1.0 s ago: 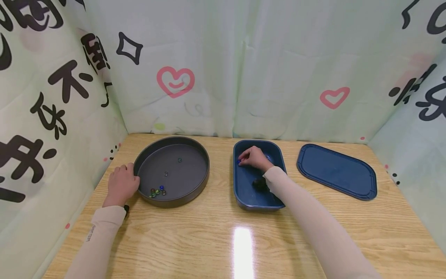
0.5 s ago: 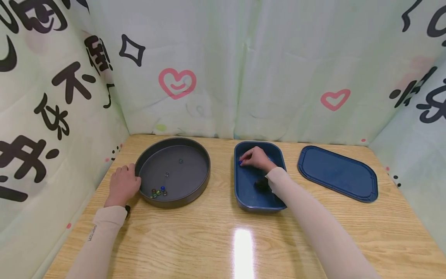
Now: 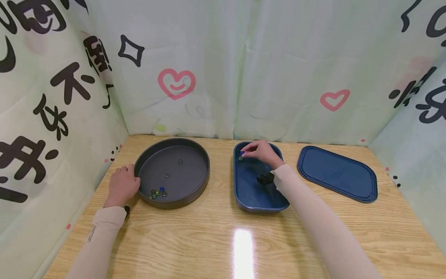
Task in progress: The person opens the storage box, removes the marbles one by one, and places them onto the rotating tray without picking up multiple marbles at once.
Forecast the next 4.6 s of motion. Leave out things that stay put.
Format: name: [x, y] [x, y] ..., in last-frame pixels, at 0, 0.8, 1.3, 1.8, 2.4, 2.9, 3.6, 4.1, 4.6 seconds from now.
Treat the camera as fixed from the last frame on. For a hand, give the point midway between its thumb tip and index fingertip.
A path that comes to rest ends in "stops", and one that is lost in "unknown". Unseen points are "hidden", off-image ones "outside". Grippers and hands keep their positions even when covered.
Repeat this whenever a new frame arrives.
blue glass marble: [242, 153] [226, 135] [193, 137] [177, 146] [170, 154] [165, 160] [166, 163] stops
right hand: [247, 153] [231, 136] [200, 138] [183, 148] [177, 153] [172, 160] [174, 162] [176, 153] [174, 141]

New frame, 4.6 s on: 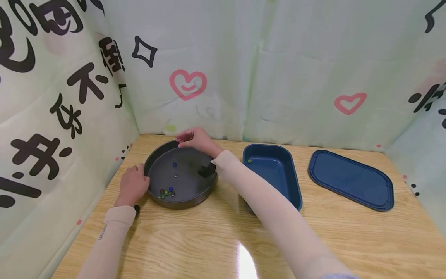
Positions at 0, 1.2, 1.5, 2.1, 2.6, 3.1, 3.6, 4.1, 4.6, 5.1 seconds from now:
yellow-green glass marble: [249, 160] [249, 160] [249, 160] [249, 160] [250, 161] [250, 162] [251, 153] [236, 136] [198, 142] [184, 157]
right hand: [184, 142] [253, 142] [257, 149] [258, 157] [256, 161] [254, 162] [256, 153] [242, 138] [205, 143] [191, 156]

